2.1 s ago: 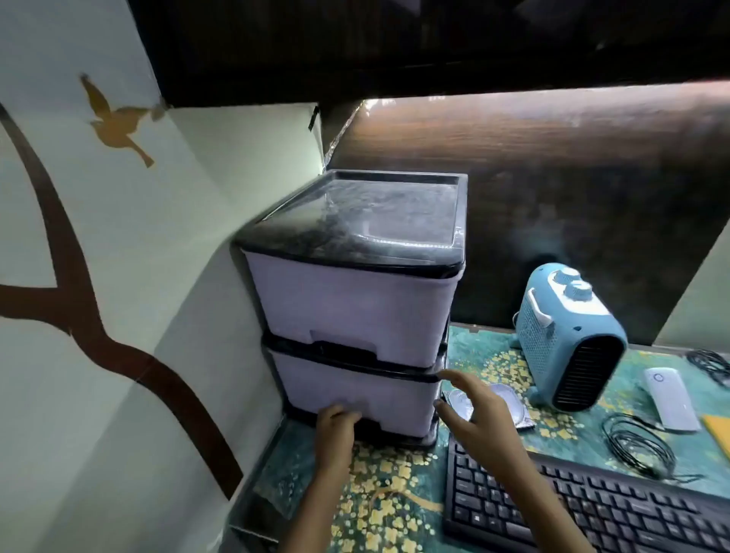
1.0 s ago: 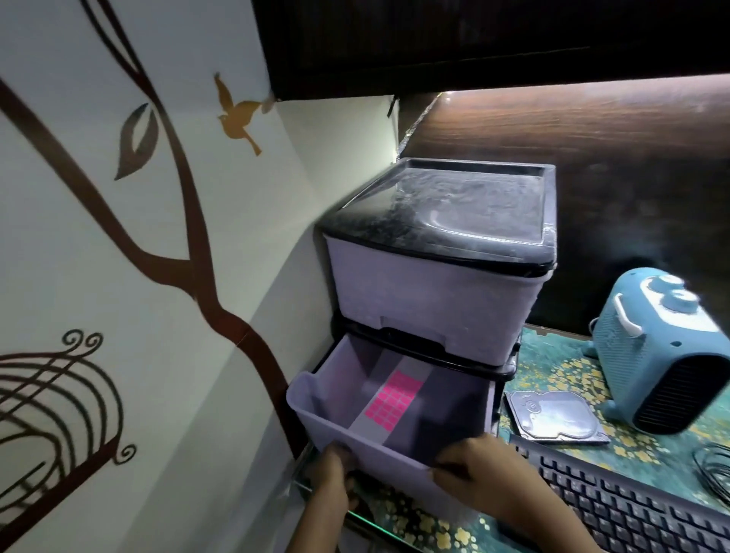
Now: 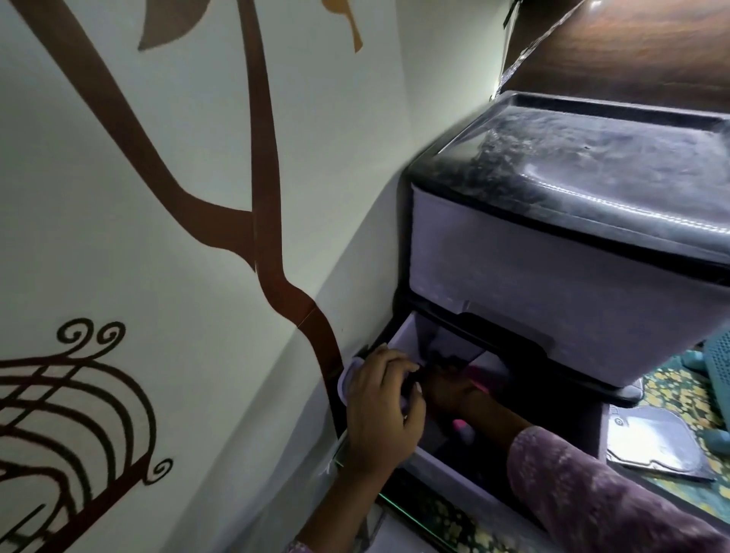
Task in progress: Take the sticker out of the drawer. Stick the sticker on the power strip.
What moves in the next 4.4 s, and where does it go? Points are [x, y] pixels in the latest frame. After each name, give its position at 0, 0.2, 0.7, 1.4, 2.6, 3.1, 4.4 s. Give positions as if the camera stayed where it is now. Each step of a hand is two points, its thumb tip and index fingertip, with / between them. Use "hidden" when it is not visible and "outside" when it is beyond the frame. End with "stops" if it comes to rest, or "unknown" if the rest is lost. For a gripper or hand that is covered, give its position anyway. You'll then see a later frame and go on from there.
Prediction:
lavender plastic drawer: [479, 456] [486, 471] [509, 434] [507, 389] hidden hidden hidden
sheet of pink stickers: [468, 405] [436, 409] outside outside hidden hidden hidden
left hand: [419, 382]/[418, 364] [436, 421]/[423, 375] [470, 375]/[423, 336] [678, 459]/[620, 442] unknown
right hand: [431, 400]/[417, 382] [448, 395]/[441, 382] outside outside unknown

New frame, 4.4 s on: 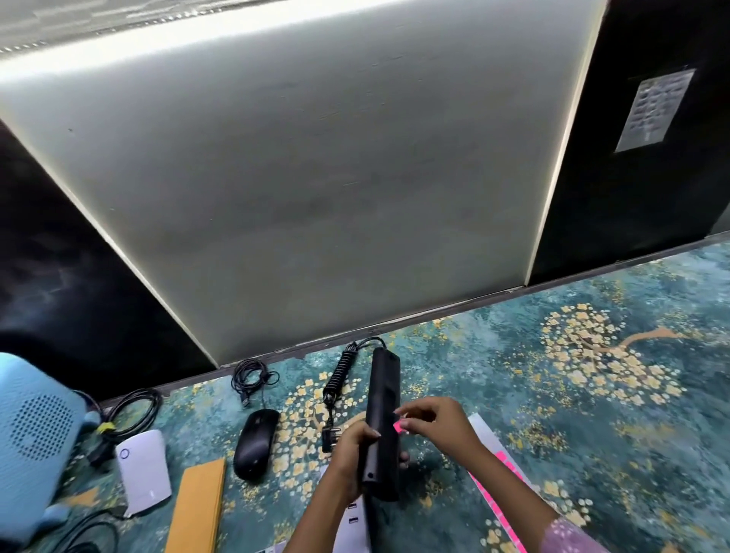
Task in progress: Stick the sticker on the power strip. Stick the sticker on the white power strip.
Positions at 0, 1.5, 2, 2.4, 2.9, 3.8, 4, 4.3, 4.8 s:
sheet of pink stickers: [502, 485] [508, 521] [474, 516] [466, 512] [475, 509] [509, 516] stops
black power strip: [382, 424] [400, 405] [400, 412] stops
white USB power strip: [354, 530] [354, 530] [354, 530] [354, 530] [354, 530] [355, 512] [334, 522] [312, 527] [325, 518]
small pink sticker: hidden hidden hidden hidden [466, 434] [389, 474] [343, 512] [317, 514] [338, 497]
left hand: [379, 439]/[399, 438] [439, 442]/[414, 399] [438, 446]/[441, 456] [436, 453]/[439, 463] [436, 447]/[435, 456] [363, 502]/[354, 482] [327, 493]/[342, 496] [304, 492]/[328, 496] [330, 488]/[343, 489]
right hand: [400, 427]/[398, 419] [486, 463]/[494, 441] [444, 472]/[442, 451] [445, 470]/[440, 461] [463, 460]/[471, 439] [393, 484]/[392, 484] [350, 508]/[344, 513] [321, 504]/[314, 509] [350, 475]/[356, 448]

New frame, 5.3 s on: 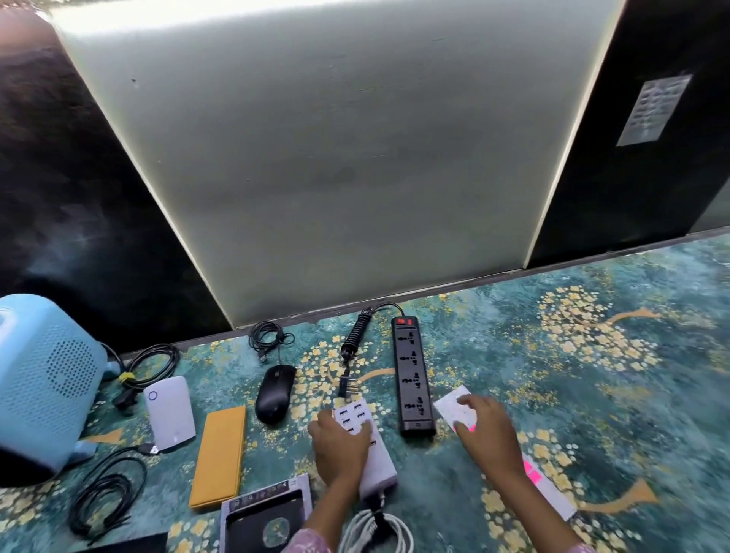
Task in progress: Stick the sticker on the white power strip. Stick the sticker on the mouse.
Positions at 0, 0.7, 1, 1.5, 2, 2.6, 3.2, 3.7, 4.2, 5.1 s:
sheet of pink stickers: [504, 453] [491, 435] [482, 438] [488, 437] [499, 457] [517, 466] [493, 446] stops
black computer mouse: [275, 393] [275, 393] [275, 393] [275, 393] [275, 393] [274, 390] [274, 384] [261, 409] [263, 403] [284, 391]
small pink sticker: hidden hidden hidden hidden hidden hidden [316, 381] [276, 394] [280, 395] hidden
left hand: [367, 420]/[331, 411] [443, 398]/[425, 383] [440, 395]/[443, 398] [443, 398]/[448, 406] [432, 392]/[429, 392] [311, 401]/[288, 385] [270, 384]/[277, 388] [250, 408]/[271, 407] [247, 401]/[271, 401] [314, 404]/[284, 376]
right hand: [458, 419]/[459, 399] [473, 423]/[475, 404] [466, 407]/[470, 384] [458, 413]/[459, 406] [492, 417]/[498, 381] [464, 411]/[462, 380] [320, 382]/[314, 380] [274, 393]/[277, 385] [277, 389]/[285, 371] [421, 386]/[422, 372]

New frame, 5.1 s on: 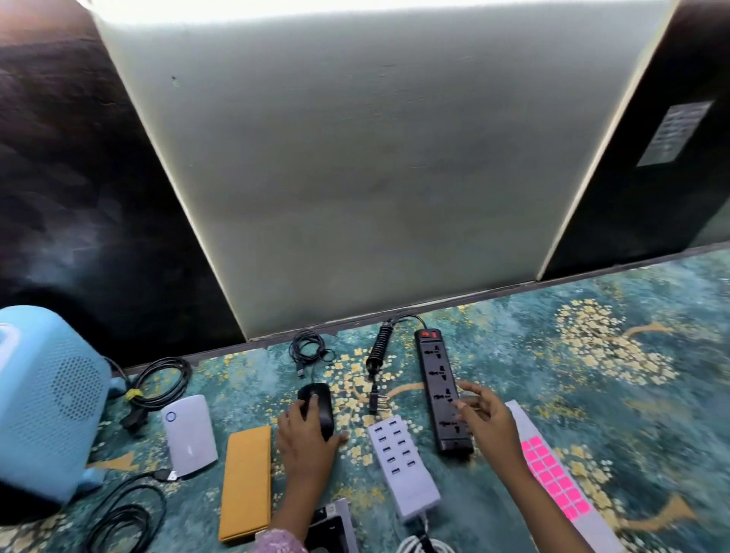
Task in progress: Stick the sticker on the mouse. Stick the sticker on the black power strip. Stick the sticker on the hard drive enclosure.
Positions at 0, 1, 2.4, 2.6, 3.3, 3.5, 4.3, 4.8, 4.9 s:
sheet of pink stickers: [555, 479] [542, 458] [527, 449] [523, 450] [524, 457] [527, 459] [552, 472] stops
silver and black hard drive enclosure: [328, 530] [328, 530] [328, 530] [328, 530] [328, 530] [328, 530] [328, 530] outside outside
left hand: [344, 423]/[311, 393] [516, 415]/[506, 409] [513, 410]/[520, 428] [514, 410]/[519, 429] [508, 417]/[505, 426] [503, 411]/[504, 416] [419, 432]/[424, 420] outside/[320, 502] outside/[324, 515]
right hand: [461, 405]/[460, 390] [527, 443]/[531, 414] [524, 424]/[535, 416] [521, 425]/[534, 422] [521, 432]/[531, 424] [522, 432]/[533, 419] [517, 444]/[513, 416] [368, 512]/[361, 501] [351, 532]/[343, 521]

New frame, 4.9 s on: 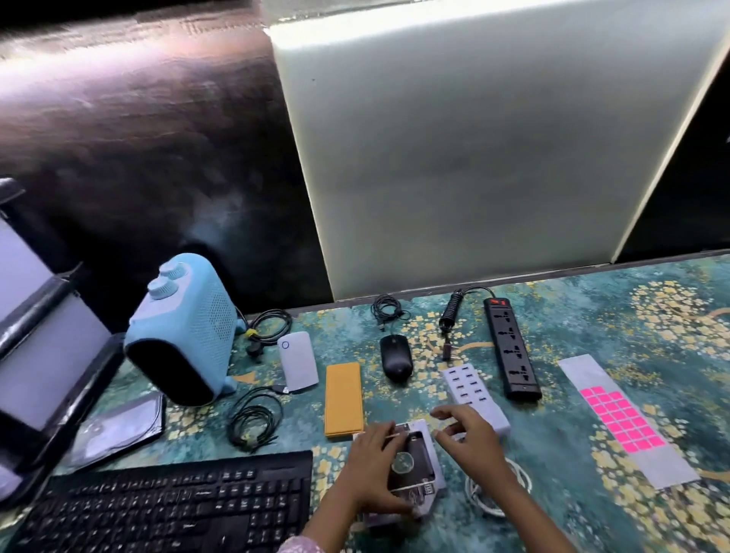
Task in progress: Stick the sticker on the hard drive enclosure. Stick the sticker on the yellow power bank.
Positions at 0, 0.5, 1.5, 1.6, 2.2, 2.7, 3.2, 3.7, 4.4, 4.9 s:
sheet of pink stickers: [624, 421] [624, 421] [624, 421] [624, 421] [624, 421] [624, 421] [624, 421] [624, 421] [620, 399] [628, 414]
silver and black hard drive enclosure: [401, 469] [408, 455] [398, 438] [396, 439] [392, 441] [396, 461] [383, 479] [383, 455] stops
left hand: [426, 512]/[408, 428] [408, 487]/[412, 462] [371, 395]/[369, 401] [371, 395]/[369, 402] [372, 397]/[367, 405] [394, 489]/[408, 454] [406, 496]/[408, 468] [505, 403]/[509, 394] [584, 376]/[560, 366] [591, 368]/[582, 370]
right hand: [435, 431]/[430, 416] [440, 453]/[441, 440] [412, 420]/[418, 399] [411, 425]/[417, 391] [424, 421]/[404, 409] [443, 455]/[410, 451] [447, 460]/[433, 454] [598, 411]/[592, 392] [618, 415]/[617, 406] [617, 381]/[603, 365]

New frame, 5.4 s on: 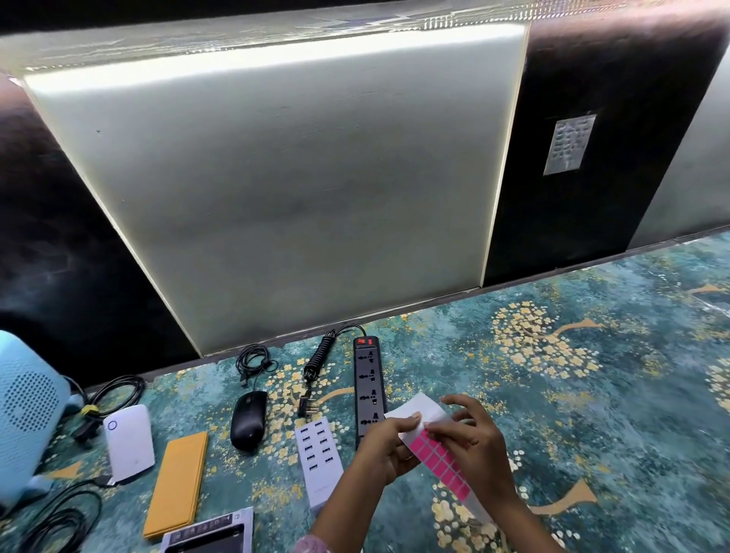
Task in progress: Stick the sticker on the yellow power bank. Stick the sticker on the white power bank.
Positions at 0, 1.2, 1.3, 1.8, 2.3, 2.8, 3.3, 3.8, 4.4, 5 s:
sheet of pink stickers: [440, 458] [410, 486] [410, 487] stops
yellow power bank: [177, 483] [177, 483] [177, 483] [177, 483] [175, 480] [81, 488] [89, 495] [106, 494] [168, 471] [186, 465]
small pink sticker: hidden [436, 418] [435, 418] [341, 429] [241, 441] [112, 456] [111, 464] [136, 465] hidden hidden
left hand: [423, 423]/[421, 429] [385, 425]/[388, 420] [372, 424]/[373, 416] [220, 443]/[207, 429] [197, 472]/[167, 451] [59, 436]/[143, 433] [29, 448]/[147, 433] [43, 447]/[148, 445] [155, 418]/[175, 434] [182, 447]/[180, 434]
right hand: [430, 431]/[425, 421] [421, 451]/[437, 424] [419, 449]/[435, 425] [404, 462]/[418, 436] [289, 456]/[294, 438] [119, 461]/[110, 460] [107, 460]/[134, 433] [139, 456]/[150, 442] [175, 444]/[184, 442] [198, 441]/[200, 435]

